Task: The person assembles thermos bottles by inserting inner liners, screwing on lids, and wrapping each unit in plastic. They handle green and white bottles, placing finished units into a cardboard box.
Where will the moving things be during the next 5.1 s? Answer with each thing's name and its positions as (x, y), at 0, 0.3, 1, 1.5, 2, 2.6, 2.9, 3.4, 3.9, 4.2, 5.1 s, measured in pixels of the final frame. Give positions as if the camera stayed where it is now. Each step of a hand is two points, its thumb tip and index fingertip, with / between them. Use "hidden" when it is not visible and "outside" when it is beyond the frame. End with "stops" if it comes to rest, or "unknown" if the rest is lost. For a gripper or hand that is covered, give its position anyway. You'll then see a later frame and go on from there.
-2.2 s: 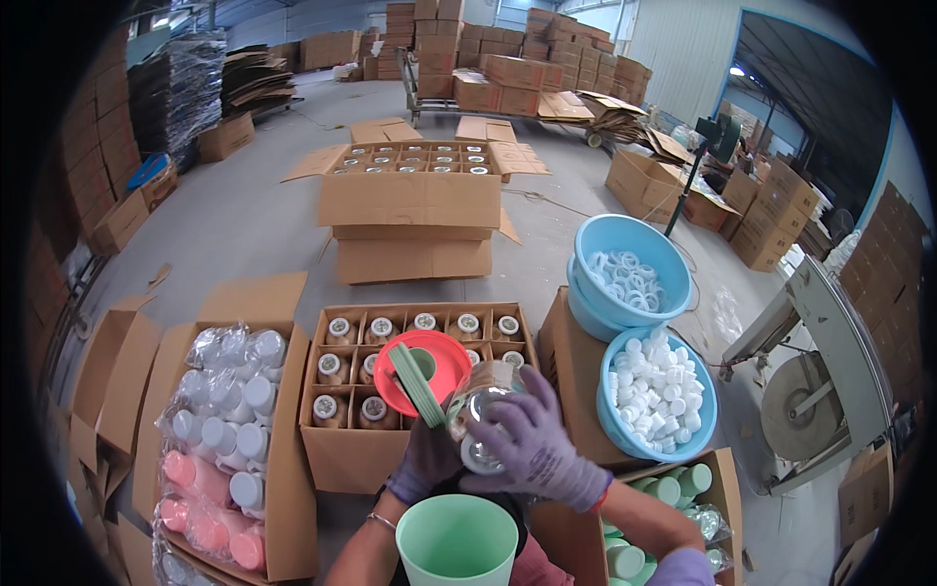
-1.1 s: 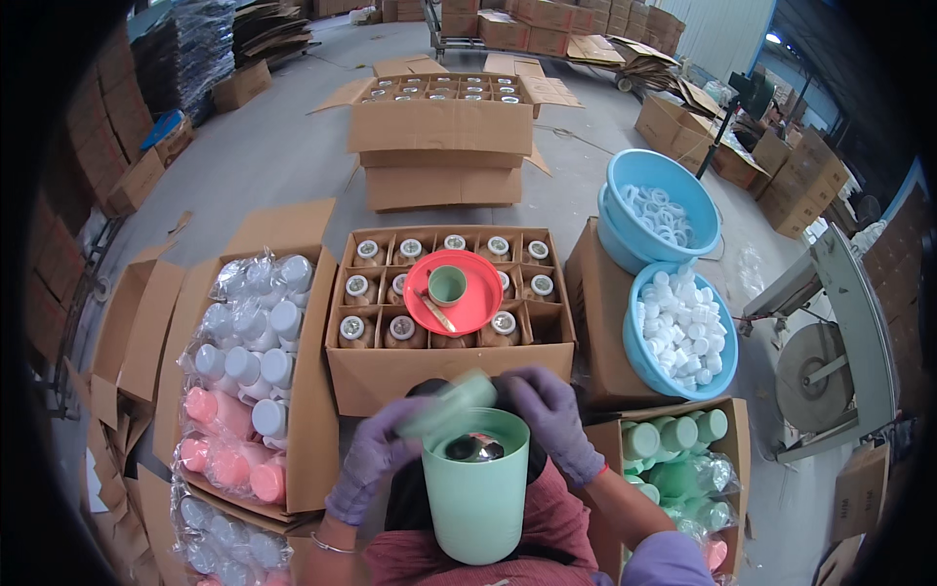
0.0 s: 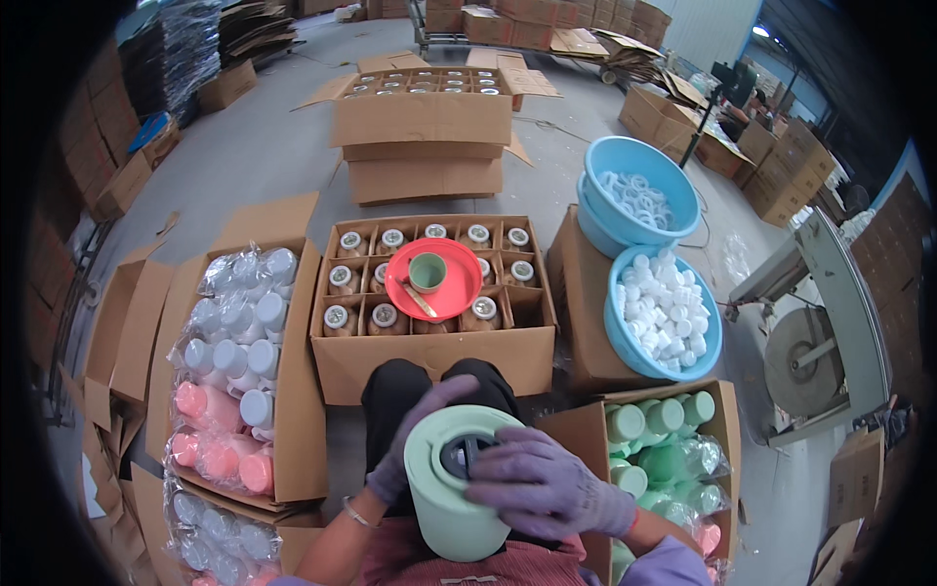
green thermos body: (460, 505) (533, 510) (545, 496) (494, 527) (462, 506) (474, 513) (472, 543) (481, 535) (443, 497) (365, 417) (366, 404)
green thermos base lid: (461, 456) (582, 462) (604, 445) (495, 478) (451, 446) (493, 462) (487, 533) (510, 512) (431, 448) hidden hidden
left hand: (459, 428)/(469, 394) (478, 523)/(482, 489) (485, 459)/(496, 457) (475, 479)/(490, 464) (455, 439)/(430, 438) (464, 403)/(481, 401) (414, 518)/(435, 489) (432, 506)/(449, 482) (393, 522)/(393, 496) (323, 460)/(330, 469) (327, 454)/(359, 441)
right hand: (504, 510)/(474, 485) (565, 462)/(565, 423) (614, 423)/(585, 399) (496, 435)/(462, 419) (467, 401)/(444, 400) (505, 514)/(452, 438) (518, 582)/(449, 538) (519, 518)/(520, 497) (561, 414)/(553, 396) (642, 337)/(653, 332) (472, 397)/(486, 343)

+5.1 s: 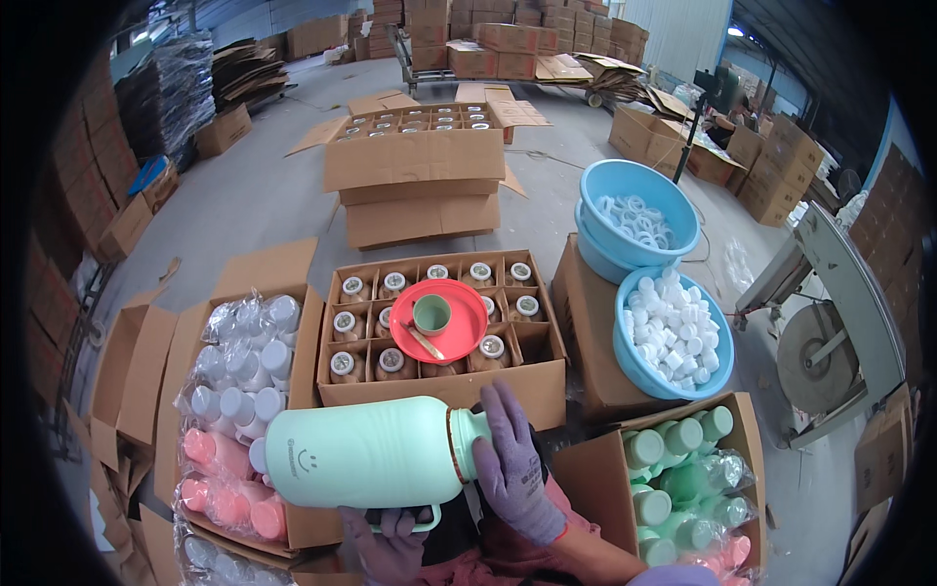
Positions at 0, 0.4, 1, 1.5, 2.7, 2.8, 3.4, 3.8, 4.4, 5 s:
green thermos body: (373, 454) (327, 409) (332, 394) (434, 501) (448, 533) (454, 533) (450, 524) (450, 524) (480, 543) (488, 549)
green cup cap: (430, 315) (430, 315) (432, 360) (498, 393) (408, 459) (422, 454) (435, 461) (435, 461) (481, 468) (487, 468)
white stopper: (482, 439) (441, 382) hidden hidden hidden hidden hidden hidden hidden hidden
clear plastic bag: hidden hidden hidden hidden (542, 435) (571, 359) (578, 232) (533, 367) (420, 431) (455, 453)
crumpled clear plastic bag: hidden hidden hidden hidden hidden (528, 437) (545, 355) (521, 287) (501, 272) (501, 272)
left hand: (337, 505)/(369, 491) (305, 472)/(339, 448) (313, 443)/(343, 423) (411, 499)/(412, 482) (369, 420)/(381, 399) (389, 412)/(399, 389) (474, 366)/(470, 371) (477, 338)/(512, 335) (437, 528)/(436, 504) (430, 545)/(424, 524)
right hand: (480, 441)/(490, 386) (448, 367)/(443, 332) (443, 392)/(428, 343) (461, 352)/(453, 384) (558, 420)/(558, 423) (585, 373)/(586, 380) (647, 251)/(643, 272) (512, 371)/(533, 333) (504, 550)/(510, 538) (543, 484)/(548, 453)

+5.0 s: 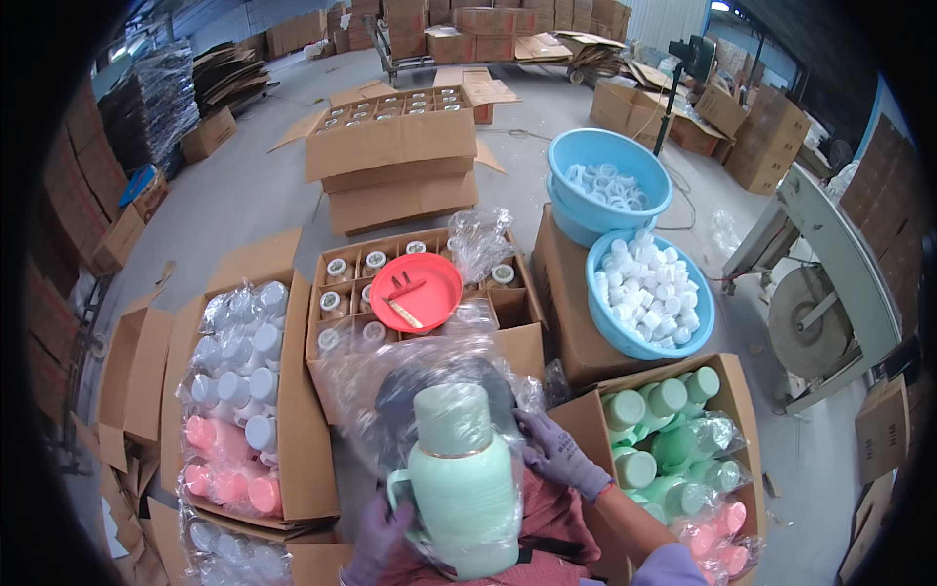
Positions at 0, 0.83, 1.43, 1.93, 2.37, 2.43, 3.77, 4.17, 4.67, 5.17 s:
green thermos body: (466, 505) (434, 505) (227, 442) (258, 440) stops
green cup cap: (452, 416) (369, 438) (186, 458) (230, 430) stops
clear plastic bag: (432, 410) (387, 471) (216, 449) (247, 437) stops
white thermos body: hidden hidden hidden (303, 440) (248, 409) (251, 388) (462, 482) (472, 485) (469, 491) (466, 483)
grey cup cap: hidden (262, 432) (262, 432) (266, 431) (184, 415) (180, 424) (437, 280) stops
left hand: (410, 502)/(406, 484) (384, 529)/(384, 497) (235, 472)/(239, 466) (281, 442)/(260, 419) (219, 451)/(186, 397) (231, 468)/(179, 416) (392, 391)/(415, 374) (407, 410)/(428, 397) (396, 406)/(417, 391) (386, 398)/(398, 375)
right hand: (521, 441)/(525, 411) (491, 571)/(486, 503) (398, 456)/(376, 435) (382, 459)/(369, 444) (360, 434)/(348, 395) (355, 398)/(357, 353) (464, 421)/(462, 409) (495, 423)/(484, 406) (488, 431)/(461, 387) (485, 412)/(465, 359)

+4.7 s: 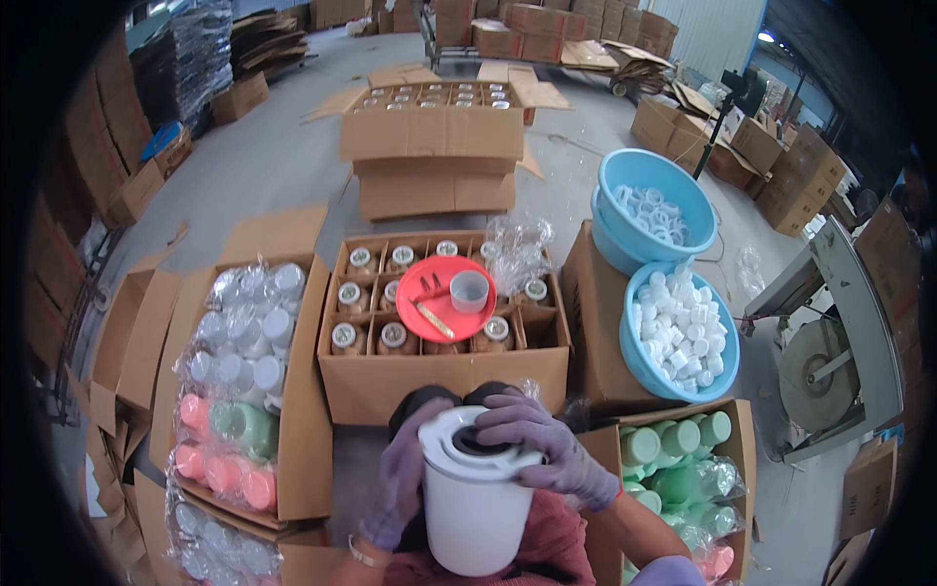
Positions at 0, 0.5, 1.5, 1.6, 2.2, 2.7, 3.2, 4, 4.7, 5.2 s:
white thermos body: (476, 516) (474, 508) (473, 539) (475, 538) (486, 525) (465, 497) (465, 497) (465, 497) (465, 497) (468, 509)
white thermos base lid: (479, 442) (470, 428) (456, 441) (460, 438) (446, 425) (438, 350) (404, 339) (371, 389) (416, 350) (465, 433)
silver glass liner: (493, 334) (493, 334) (493, 334) (493, 334) (493, 334) (493, 334) (493, 348) (468, 394) (456, 456) hidden
left hand: (422, 439)/(444, 422) (410, 429)/(424, 401) (436, 479)/(425, 402) (449, 491)/(454, 407) (441, 476)/(442, 420) (426, 350)/(411, 342) (374, 346)/(390, 327) (436, 416)/(426, 378) (420, 407)/(420, 347) (455, 457)/(462, 424)
right hand: (517, 472)/(494, 424) (515, 451)/(499, 393) (492, 468)/(481, 406) (496, 410)/(481, 397) (475, 392)/(451, 384) (486, 350)/(472, 353) (487, 353)/(486, 331) (493, 391)/(508, 313) (431, 395)/(442, 311) (485, 393)/(467, 384)

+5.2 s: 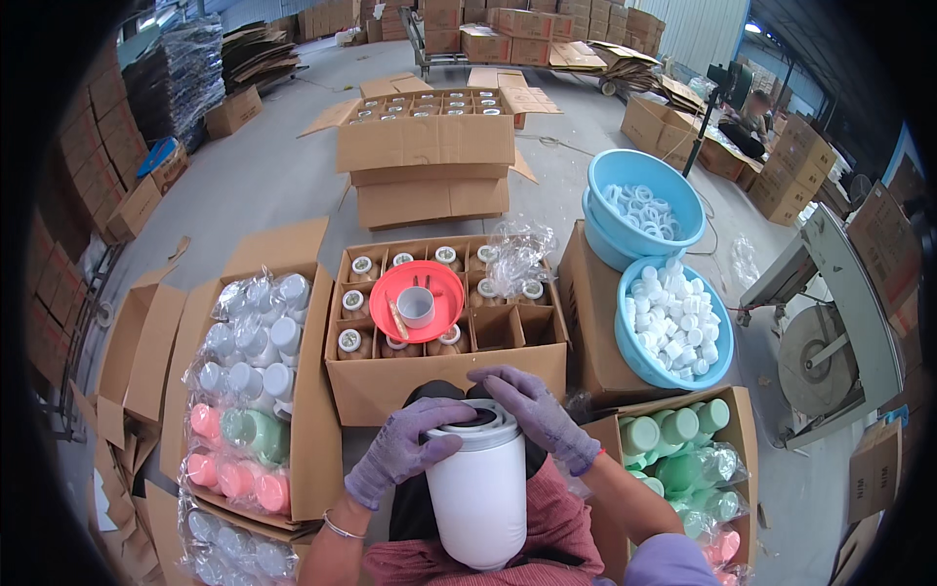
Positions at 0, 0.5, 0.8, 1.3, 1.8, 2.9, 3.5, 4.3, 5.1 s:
white thermos body: (477, 501) (472, 502) (510, 532) (543, 510) (526, 461) (495, 501) (469, 538) (371, 442) (380, 427)
white thermos base lid: (471, 422) (458, 436) (556, 496) (627, 482) (628, 455) (543, 455) (521, 510) hidden hidden
left hand: (463, 444)/(468, 413) (427, 433)/(440, 413) (506, 469)/(518, 454) (500, 498)/(507, 482) (506, 493)/(530, 474) (450, 494)/(429, 455) (456, 518)/(461, 497) (335, 452)/(346, 460) (342, 476)/(376, 468)
right hand: (489, 384)/(472, 377) (483, 436)/(457, 415) (565, 546)/(546, 490) (602, 450)/(574, 430) (619, 403)/(587, 412) (559, 445)/(537, 433) (526, 529)/(512, 495) (646, 361)/(651, 367) (557, 402)/(565, 369)

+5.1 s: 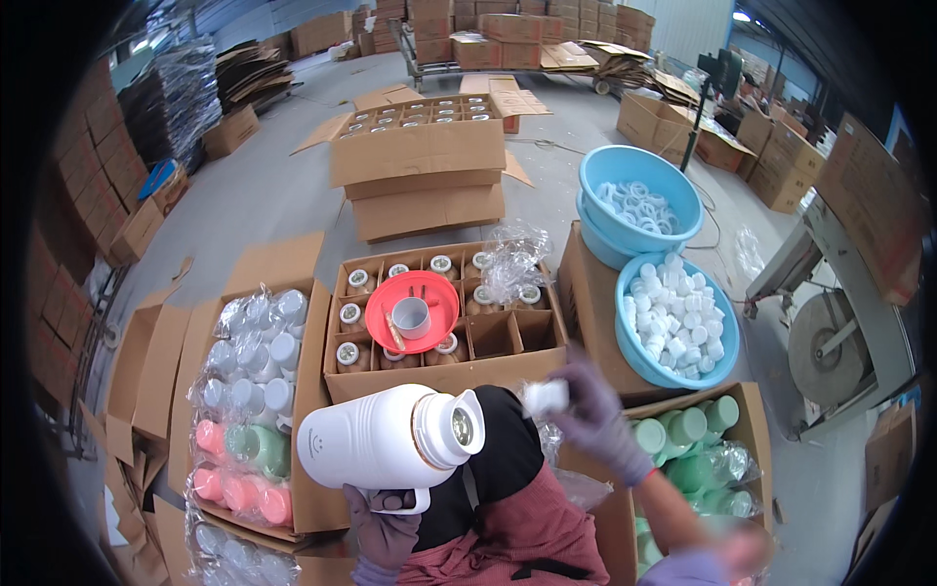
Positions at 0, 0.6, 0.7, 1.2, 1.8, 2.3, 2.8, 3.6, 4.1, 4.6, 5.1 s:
white thermos body: (384, 437) (382, 440) (380, 438) (321, 420) (353, 386) (318, 362) (306, 359) (354, 413) (368, 457) (399, 486) (446, 481)
white thermos base lid: hidden hidden hidden hidden hidden hidden hidden (368, 378) (415, 435) (410, 457) hidden
grey cup cap: (410, 318) (410, 318) (410, 318) (412, 317) (414, 348) (404, 338) (397, 329) hidden hidden hidden (447, 413)
white stopper: (545, 397) (476, 416) (463, 428) (375, 375) hidden hidden hidden hidden hidden hidden hidden
red two-pronged wrench: (419, 296) (419, 296) (419, 296) (419, 296) (419, 296) (419, 296) (419, 296) (414, 298) (450, 445) (407, 424) (429, 317)
left hand: (341, 484)/(373, 477) (349, 485)/(378, 469) (351, 484)/(382, 468) (304, 468)/(322, 453) (335, 425)/(363, 407) (307, 403)/(331, 388) (300, 398)/(316, 388) (333, 422)/(325, 400) (350, 448)/(366, 416) (364, 494)/(350, 469) (407, 574)/(428, 567)
right hand: (554, 408)/(561, 373) (449, 461)/(477, 375) (417, 459)/(420, 368) (422, 339)/(428, 309) (403, 367)/(384, 332) (386, 347)/(389, 304) (383, 333)/(382, 300) (407, 305)/(409, 311) (432, 435)/(423, 420) (385, 428)/(408, 431) (480, 295)/(483, 298)

